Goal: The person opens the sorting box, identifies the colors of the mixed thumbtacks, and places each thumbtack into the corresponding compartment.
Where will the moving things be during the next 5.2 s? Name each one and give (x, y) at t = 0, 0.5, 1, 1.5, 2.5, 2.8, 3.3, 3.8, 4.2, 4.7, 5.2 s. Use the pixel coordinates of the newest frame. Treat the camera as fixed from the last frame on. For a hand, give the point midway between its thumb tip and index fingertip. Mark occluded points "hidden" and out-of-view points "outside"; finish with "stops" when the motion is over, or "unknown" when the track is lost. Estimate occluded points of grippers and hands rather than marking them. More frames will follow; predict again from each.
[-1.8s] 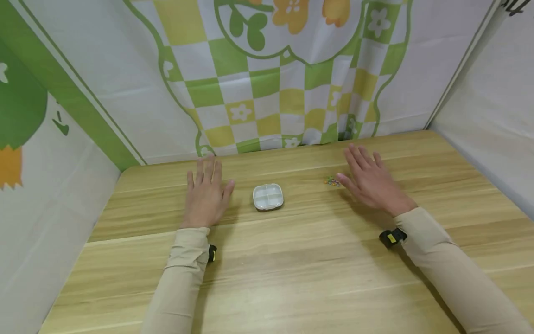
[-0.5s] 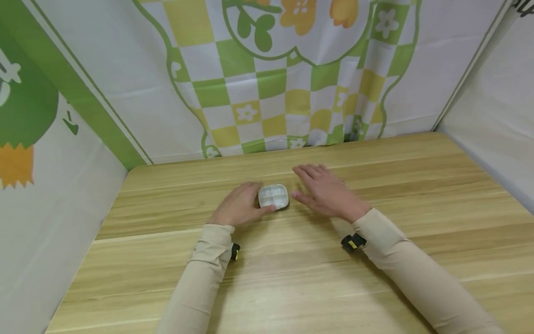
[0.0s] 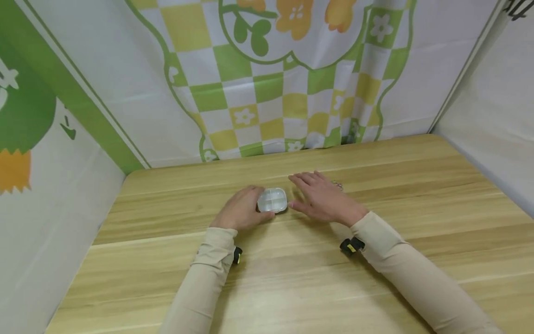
white four-compartment box with clear hinged lid: (272, 200) (280, 206) (285, 209) stops
left hand: (263, 202) (271, 207) (275, 209) (272, 215) (271, 215) unknown
right hand: (281, 190) (278, 207) (278, 210) (278, 212) (279, 205) (280, 204) (282, 203) (284, 201) (284, 200) (285, 197) (284, 193)

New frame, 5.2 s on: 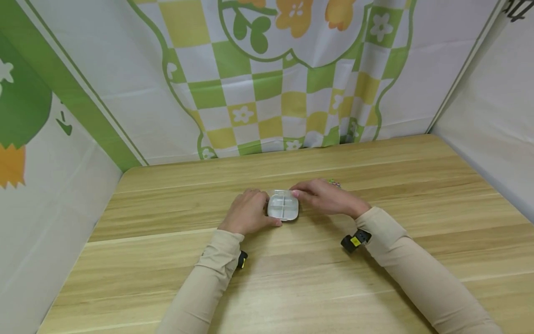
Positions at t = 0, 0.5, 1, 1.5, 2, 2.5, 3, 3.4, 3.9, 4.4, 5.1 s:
right hand: (283, 192) (284, 192) (284, 190) (285, 188) (286, 188) (287, 188) (288, 188) (288, 187) (289, 187) (288, 186) (289, 182)

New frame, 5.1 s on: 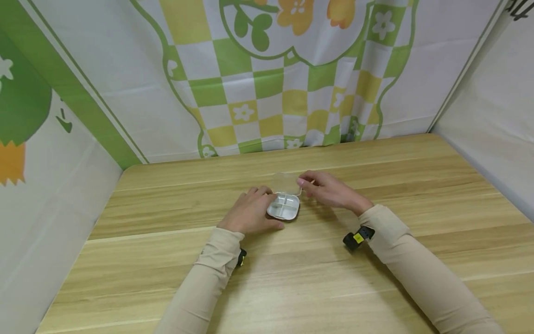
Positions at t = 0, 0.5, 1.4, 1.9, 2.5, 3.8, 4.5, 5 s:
right hand: (290, 181) (290, 180) (291, 178) (296, 173) (301, 170) (330, 179) (332, 185) (332, 185)

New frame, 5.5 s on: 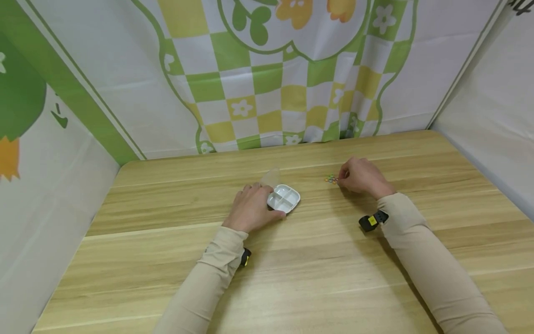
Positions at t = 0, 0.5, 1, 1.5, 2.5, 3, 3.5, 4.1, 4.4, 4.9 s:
green thumbtack: hidden (340, 181) (337, 179) (329, 178) (313, 182) (304, 187) (294, 194) (288, 201) stops
right hand: (330, 182) (331, 181) (328, 179) (322, 178) (307, 182) (298, 186) (288, 194) (281, 200) stops

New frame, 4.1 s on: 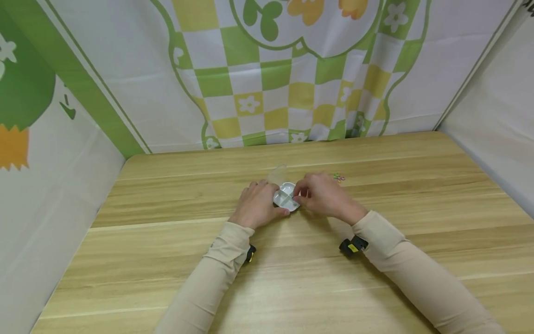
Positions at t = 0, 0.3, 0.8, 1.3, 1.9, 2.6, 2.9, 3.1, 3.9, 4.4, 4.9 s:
right hand: (286, 198) (286, 199) (286, 201) (286, 202) (284, 203) (284, 203) (284, 204) (284, 203) (294, 190) (302, 184) (311, 178)

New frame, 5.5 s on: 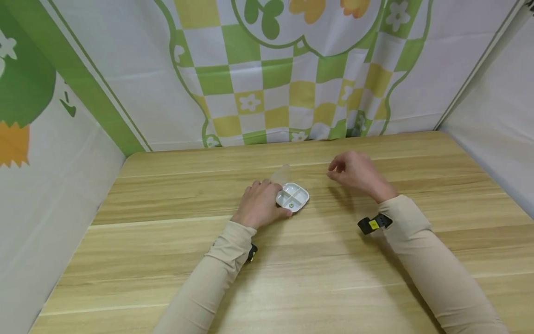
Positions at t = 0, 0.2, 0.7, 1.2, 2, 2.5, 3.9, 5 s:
small colored thumbtack: hidden hidden hidden hidden hidden (341, 181) (332, 185) (315, 187)
right hand: (320, 172) (323, 173) (331, 178) (332, 179) (331, 180) (332, 181) (324, 181) (308, 185)

